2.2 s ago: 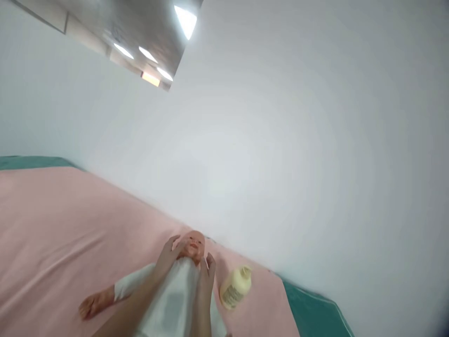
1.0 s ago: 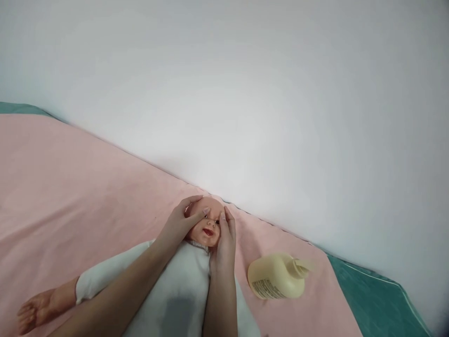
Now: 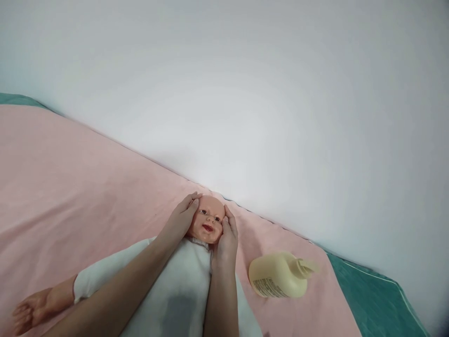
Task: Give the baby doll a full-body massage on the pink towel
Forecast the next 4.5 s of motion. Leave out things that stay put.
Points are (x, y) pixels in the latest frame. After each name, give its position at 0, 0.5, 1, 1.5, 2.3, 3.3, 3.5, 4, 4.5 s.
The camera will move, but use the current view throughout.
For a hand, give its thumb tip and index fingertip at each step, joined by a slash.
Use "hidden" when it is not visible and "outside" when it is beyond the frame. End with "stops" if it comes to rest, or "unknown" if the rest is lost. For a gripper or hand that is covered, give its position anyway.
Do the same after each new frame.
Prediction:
left hand: (200, 198)/(203, 197) (207, 205)/(202, 197) (199, 199)/(203, 194) (208, 206)/(203, 197) (207, 203)/(203, 196) (206, 202)/(203, 196) (209, 206)/(202, 196) (201, 199)/(203, 195) (208, 203)/(203, 197)

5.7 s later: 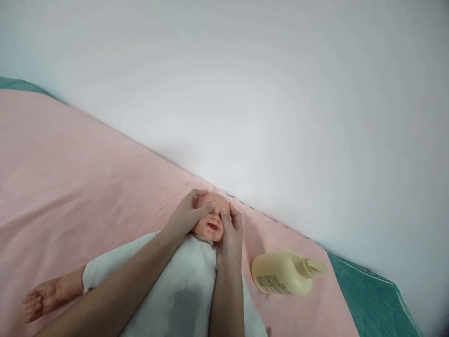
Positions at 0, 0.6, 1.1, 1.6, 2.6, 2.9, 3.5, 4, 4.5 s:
left hand: (215, 202)/(208, 193) (209, 195)/(209, 190) (210, 223)/(207, 193) (209, 225)/(205, 189) (205, 217)/(202, 194) (211, 224)/(206, 198) unknown
right hand: (225, 208)/(229, 204) (230, 211)/(230, 202) (213, 226)/(233, 207) (213, 223)/(233, 204) (226, 222)/(233, 206) (216, 224)/(234, 206) (227, 221)/(234, 206) (216, 221)/(234, 204) (226, 218)/(233, 204)

